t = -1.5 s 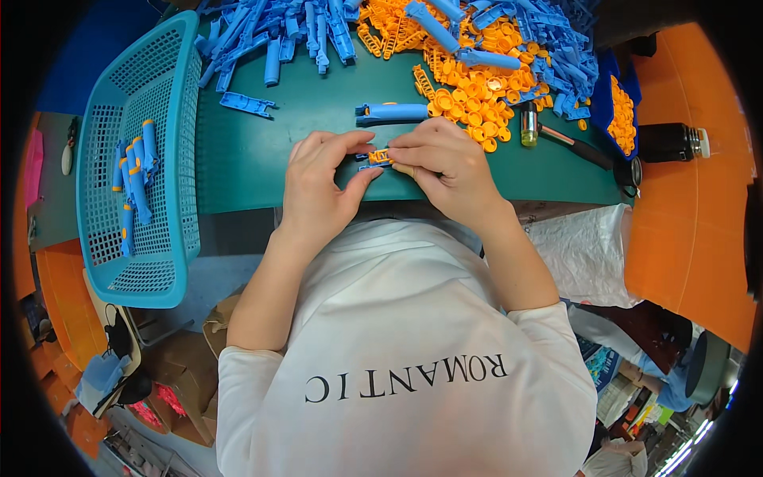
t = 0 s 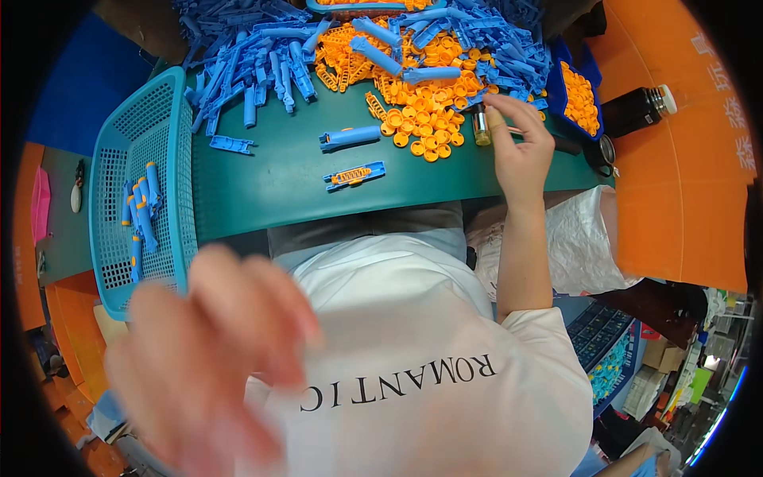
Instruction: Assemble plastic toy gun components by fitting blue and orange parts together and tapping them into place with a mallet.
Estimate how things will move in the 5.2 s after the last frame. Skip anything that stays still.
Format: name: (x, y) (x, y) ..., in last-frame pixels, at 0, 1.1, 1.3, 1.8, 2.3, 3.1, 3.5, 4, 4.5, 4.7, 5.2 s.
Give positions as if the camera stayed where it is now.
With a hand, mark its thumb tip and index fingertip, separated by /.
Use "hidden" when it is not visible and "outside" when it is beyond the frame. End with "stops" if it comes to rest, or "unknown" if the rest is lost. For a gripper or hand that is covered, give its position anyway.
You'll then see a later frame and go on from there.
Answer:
blue half-shell with orange insert: (355, 176) (355, 176) (355, 176) (355, 176) (355, 176) (355, 176) (355, 179) (355, 181) (355, 180) (348, 190) (359, 193)
blue half-shell cover: (473, 100) (468, 102) (467, 104) (463, 79) (426, 78) (367, 158) (359, 169) (356, 175) (357, 173) (345, 185) (361, 183)
left hand: outside/(202, 445) outside outside (384, 160)/(387, 155) (423, 109)/(415, 89) (347, 193)/(335, 151) (347, 192)/(336, 152) (346, 191)/(337, 153) (337, 191)/(341, 171) (340, 189)/(339, 172) (330, 186)/(329, 188)
right hand: (488, 112)/(486, 99) (469, 108)/(470, 101) (471, 108)/(471, 103) (465, 89)/(471, 83) (436, 86)/(436, 74) (400, 165)/(397, 149) (388, 177)/(383, 161) (388, 179)/(382, 170) (382, 181)/(372, 168) (359, 193)/(345, 175) (359, 201)/(353, 173)

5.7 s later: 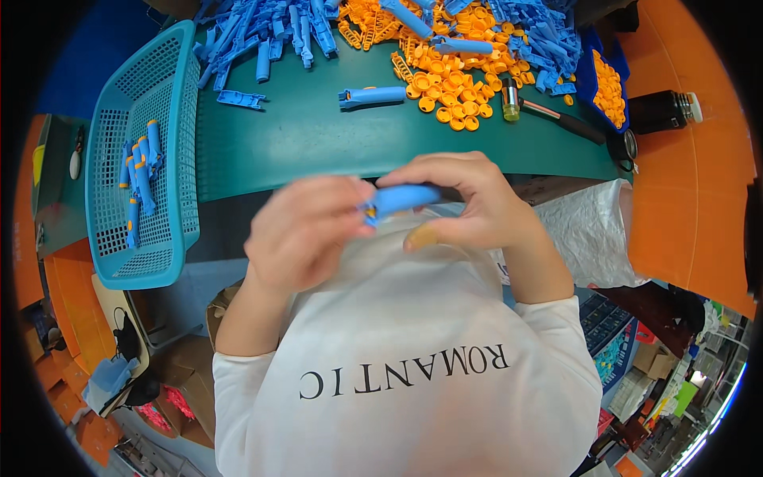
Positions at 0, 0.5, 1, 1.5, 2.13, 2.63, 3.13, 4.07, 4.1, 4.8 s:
blue half-shell with orange insert: (399, 203) (414, 271) (415, 231) (362, 159) (383, 152) stops
blue half-shell cover: (399, 194) (414, 265) (415, 225) (358, 155) (384, 147) hidden hidden hidden hidden hidden
orange round cap: hidden hidden hidden (444, 114) (418, 112) (391, 153) (391, 149) (392, 143) (391, 145) (393, 151)
mallet with yellow tip and black handle: (544, 111) (544, 111) (544, 111) (544, 111) (544, 111) (544, 111) (544, 111) (498, 124) (484, 133) (400, 141)
left hand: (363, 210)/(353, 198) (369, 276)/(375, 257) (392, 237)/(394, 207) (375, 167)/(374, 145) (384, 159)/(387, 136) (382, 167)/(396, 137) (388, 162)/(395, 137) (382, 156)/(392, 144) (382, 156)/(391, 145) (382, 164)/(384, 154)
right hand: (403, 218)/(394, 180) (406, 287)/(395, 257) (404, 240)/(410, 213) (436, 128)/(444, 104) (421, 121)/(425, 102) (407, 159)/(389, 138) (403, 158)/(393, 134) (522, 133)/(509, 102) (514, 140)/(495, 106) (399, 157)/(381, 126)

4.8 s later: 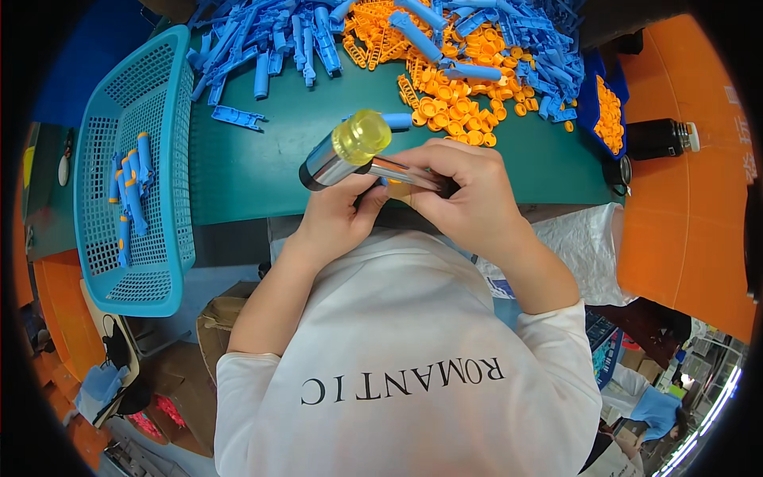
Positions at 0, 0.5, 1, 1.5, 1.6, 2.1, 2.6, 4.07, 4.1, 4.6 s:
blue half-shell with orange insert: (385, 181) (385, 180) (385, 179) (385, 177) (382, 178) (379, 181) hidden (382, 251) (386, 253) (384, 267)
orange round cap: (396, 180) (397, 169) (391, 178) (394, 173) (392, 173) (387, 176) (392, 173) (395, 251) (398, 253) (410, 258)
mallet with yellow tip and black handle: (405, 174) (391, 183) (459, 181) (469, 173) (497, 167) (488, 180) (393, 189) (399, 174) stops
left hand: (383, 190)/(385, 180) (383, 194)/(393, 173) (391, 192)/(398, 166) (389, 185)/(398, 169) (388, 185)/(398, 171) (389, 189)/(390, 168) (386, 195)/(393, 168) (390, 267)/(391, 235) (392, 270)/(393, 238) (388, 264)/(392, 241)
right hand: (403, 190)/(387, 159) (409, 188)/(385, 160) (472, 199)/(476, 173) (476, 200)/(480, 176) (489, 192)/(494, 168) (463, 197)/(464, 148) (399, 187)/(381, 166) (367, 272)/(418, 237) (370, 271)/(421, 242) (373, 272)/(418, 254)

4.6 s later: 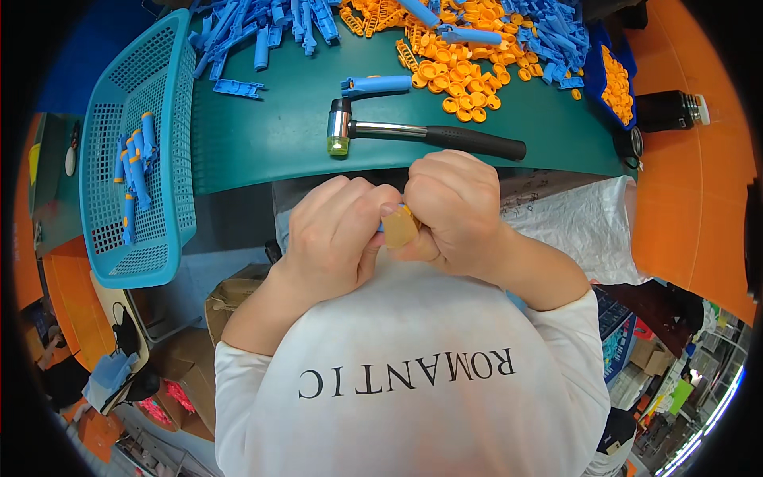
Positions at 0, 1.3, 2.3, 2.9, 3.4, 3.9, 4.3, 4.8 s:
blue half-shell with orange insert: (384, 225) (305, 146) hidden hidden hidden hidden hidden hidden
orange round cap: (411, 216) (309, 142) hidden hidden hidden hidden hidden hidden
mallet with yellow tip and black handle: (402, 131) (356, 125) (428, 152) stops
blue plastic tube: (377, 85) (377, 85) (348, 100) (333, 139) (325, 139) (328, 136) stops
orange round cap: hidden hidden (416, 84) (368, 108) (373, 103) (343, 136) stops
left hand: (389, 225)/(391, 198) (321, 146)/(308, 123) (350, 117)/(347, 86) (341, 144)/(331, 114) (336, 138)/(334, 109) (331, 139)/(326, 107) stops
right hand: (371, 229)/(419, 210) (416, 155)/(356, 115) (424, 85)/(424, 68) (366, 98)/(364, 92) (374, 106)/(370, 89) (340, 131)/(313, 110) (341, 134)/(313, 113) (336, 136)/(311, 111)

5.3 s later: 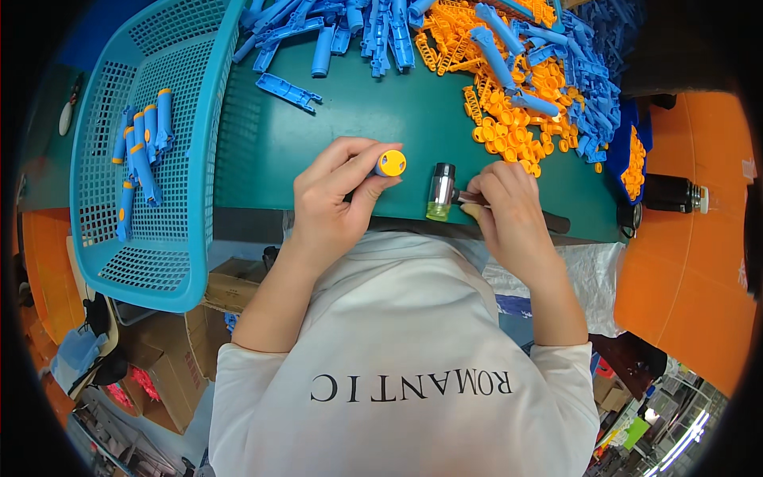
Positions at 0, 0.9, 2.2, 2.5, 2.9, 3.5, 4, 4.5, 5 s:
mallet with yellow tip and black handle: (473, 198) (489, 182) (468, 189) (468, 189) (468, 189) (468, 189) (468, 189) (468, 189) (516, 181)
blue plastic tube: (381, 167) (367, 159) (170, 79) stops
orange round cap: (392, 162) (375, 154) (165, 59) stops
blue plastic tube: (535, 104) (535, 104) (374, 141) (381, 163) (387, 166) (398, 173) (392, 180) (388, 177) (388, 171)
orange round cap: hidden hidden (470, 130) (470, 130) (407, 120) (426, 125) (406, 179) (400, 176) (399, 167)
left hand: (388, 174)/(396, 147) (366, 162)/(377, 132) (393, 156)/(390, 125) (393, 173)/(390, 145) (391, 177)/(398, 148) (395, 184)/(404, 159) stops
right hand: (475, 204)/(475, 184) (488, 193)/(487, 174) (481, 140)/(485, 123) (471, 130)/(474, 121) (412, 119)/(409, 111) (434, 134)/(424, 119) (425, 186)/(405, 167) (432, 198)/(428, 161) (494, 188)/(500, 163)

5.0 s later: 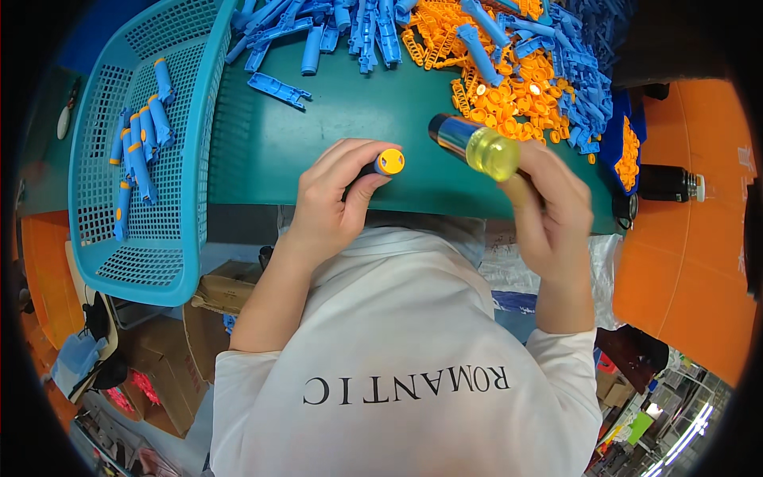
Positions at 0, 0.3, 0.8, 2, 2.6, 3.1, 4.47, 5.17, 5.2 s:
mallet with yellow tip and black handle: (507, 169) (457, 160) (455, 168) (433, 174) (433, 174) (433, 174) (437, 154) (422, 167) (425, 168)
blue plastic tube: (380, 165) (380, 167) (374, 166) (159, 73) stops
orange round cap: (391, 161) (391, 168) (386, 164) (164, 90) stops
blue plastic tube: (479, 55) (479, 55) (479, 55) (360, 119) (372, 153) (370, 158) (368, 156) (193, 36) (193, 36)
orange round cap: hidden hidden hidden (427, 138) (427, 134) (377, 145) hidden (194, 16) (194, 16)
left hand: (383, 173)/(390, 151) (378, 177)/(387, 153) (364, 164)/(380, 137) (372, 134)/(365, 103) (374, 162)/(376, 133) (373, 167)/(375, 136) (375, 164)/(378, 137) outside (383, 6)/outside
right hand: (485, 178)/(490, 151) (467, 190)/(449, 159) (461, 179)/(462, 157) (424, 131)/(418, 125) (425, 155)/(426, 134) (392, 165)/(375, 143) (463, 178)/(447, 143) (432, 166)/(437, 143) (438, 161)/(445, 137)

